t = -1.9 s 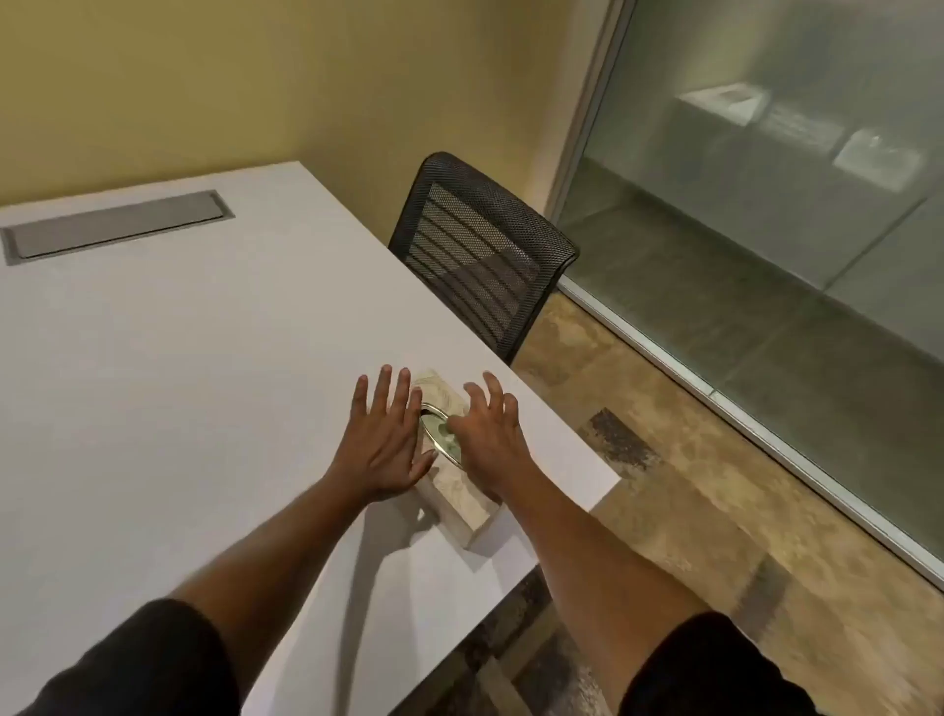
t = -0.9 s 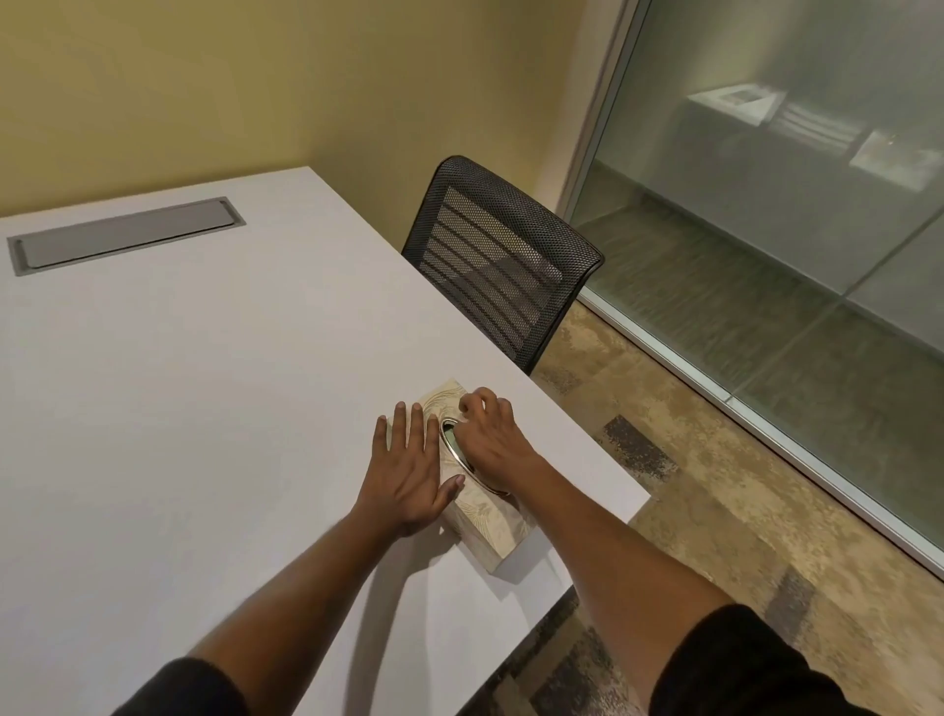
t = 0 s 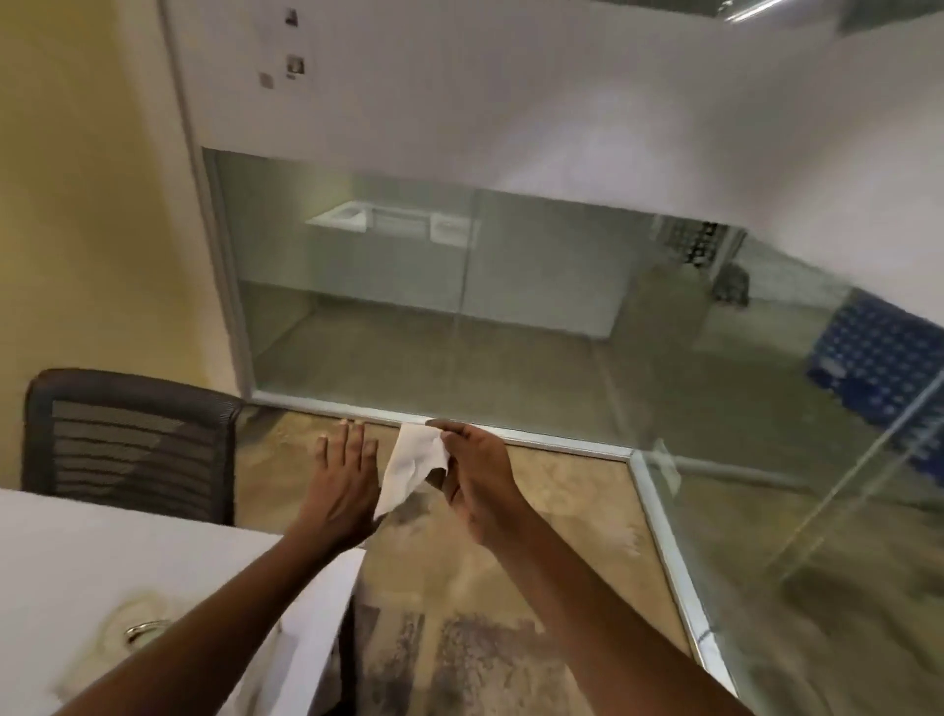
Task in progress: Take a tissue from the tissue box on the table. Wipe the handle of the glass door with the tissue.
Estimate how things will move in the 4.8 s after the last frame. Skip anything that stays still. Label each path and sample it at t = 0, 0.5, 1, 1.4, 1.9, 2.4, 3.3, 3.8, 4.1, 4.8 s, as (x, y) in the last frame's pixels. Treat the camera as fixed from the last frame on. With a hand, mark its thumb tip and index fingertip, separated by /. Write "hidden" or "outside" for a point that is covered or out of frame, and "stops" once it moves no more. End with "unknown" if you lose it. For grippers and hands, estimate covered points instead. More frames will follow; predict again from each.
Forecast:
white paper tissue: (411, 461) outside hidden hidden hidden hidden hidden hidden hidden hidden

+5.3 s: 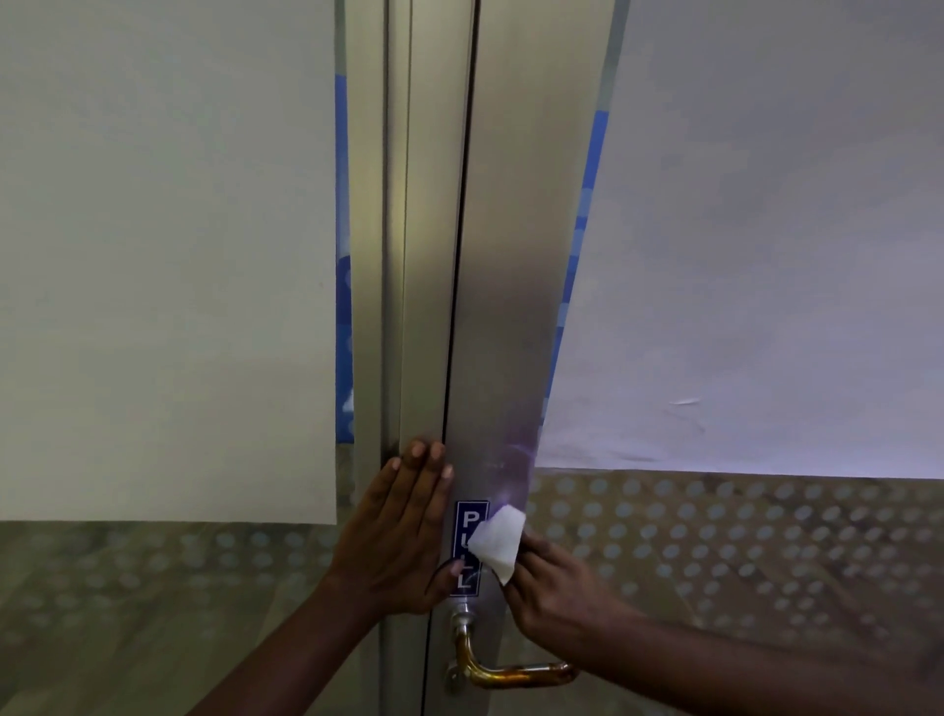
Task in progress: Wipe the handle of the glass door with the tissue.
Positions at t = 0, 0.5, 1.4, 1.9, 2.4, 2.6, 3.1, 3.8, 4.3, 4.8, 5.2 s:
white paper tissue: (499, 540) (524, 445) (518, 647) (470, 616) (469, 615) (465, 612) (475, 625) (475, 639) (474, 640) (516, 658) (485, 657)
left hand: (467, 537)/(446, 450) (463, 539)/(446, 452) (421, 631)/(425, 551) (422, 618)/(424, 550) (414, 600)/(422, 552) (415, 600)/(423, 553) (417, 599)/(423, 551) (418, 598)/(424, 551) (421, 596)/(425, 549) (433, 606)/(423, 545) (434, 608)/(424, 546)
right hand: (511, 565)/(495, 537) (517, 481)/(505, 445) (512, 640)/(497, 641) (471, 640)/(452, 645) (458, 707)/(449, 675) (474, 692)/(466, 664) outside/(466, 708) (491, 644)/(491, 651) (490, 669)/(484, 649) (558, 650)/(548, 663) (520, 666)/(509, 669)

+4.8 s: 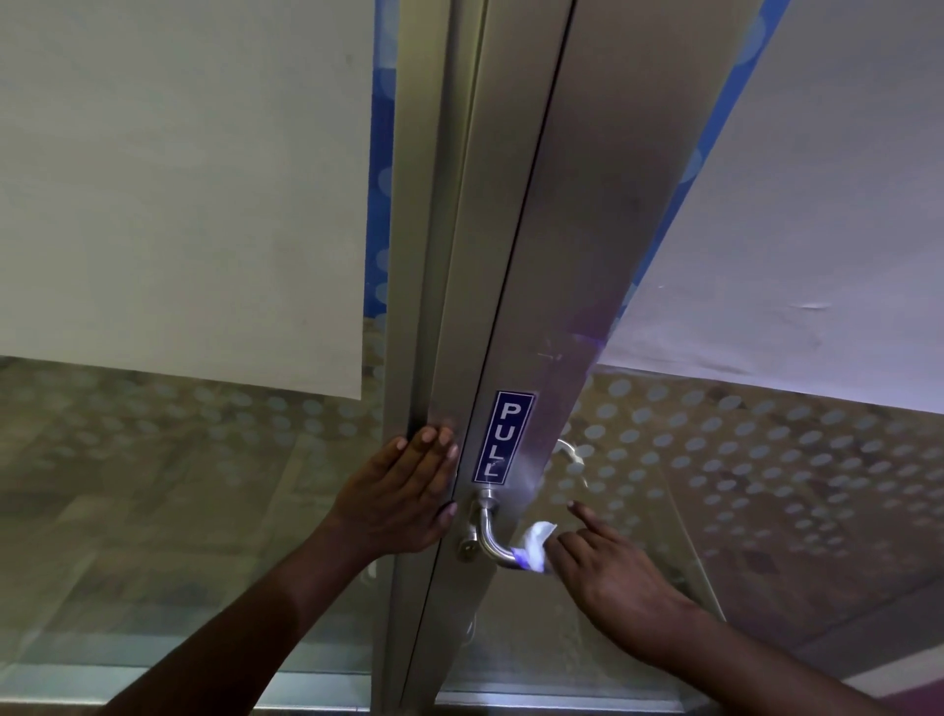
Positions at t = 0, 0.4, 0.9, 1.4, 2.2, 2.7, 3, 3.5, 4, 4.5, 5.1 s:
white paper tissue: (537, 546) (505, 541) (540, 541) (565, 547) (570, 538) (586, 539) (577, 538) (560, 545) (539, 545) (604, 544) (528, 529)
right hand: (583, 546)/(568, 554) (541, 554)/(527, 553) (581, 539)/(580, 553) (633, 549)/(600, 527) (581, 533)/(580, 548) (594, 536)/(587, 530) (577, 536)/(564, 536) (528, 560)/(517, 541) (485, 555)/(483, 521) (589, 549)/(587, 528) (499, 597)/(496, 571)

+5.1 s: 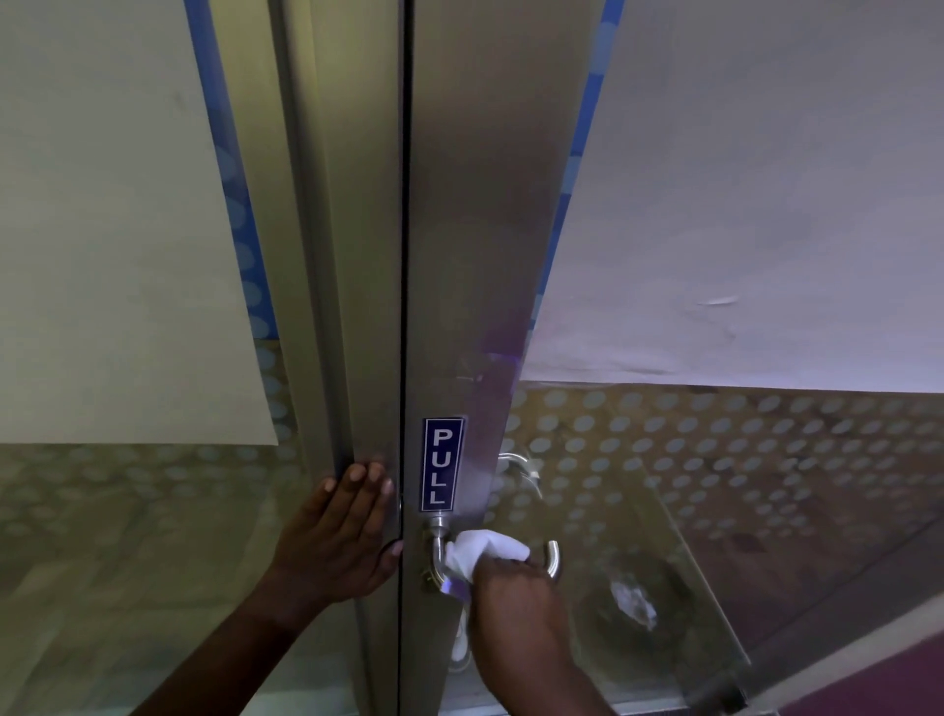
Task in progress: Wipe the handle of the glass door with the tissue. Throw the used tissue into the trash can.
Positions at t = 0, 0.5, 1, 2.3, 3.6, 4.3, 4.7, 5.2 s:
white paper tissue: (479, 555) (410, 570) (517, 642) (556, 579) (476, 682) outside outside outside
left hand: (402, 525)/(389, 467) (399, 529)/(389, 467) (402, 529)/(390, 465) (403, 527)/(385, 467) (427, 543)/(386, 480) outside/(766, 686) outside outside
right hand: (454, 632)/(447, 605) (447, 570)/(440, 580) (538, 588)/(524, 584) (572, 580)/(544, 543) (483, 704)/(455, 670) outside outside outside

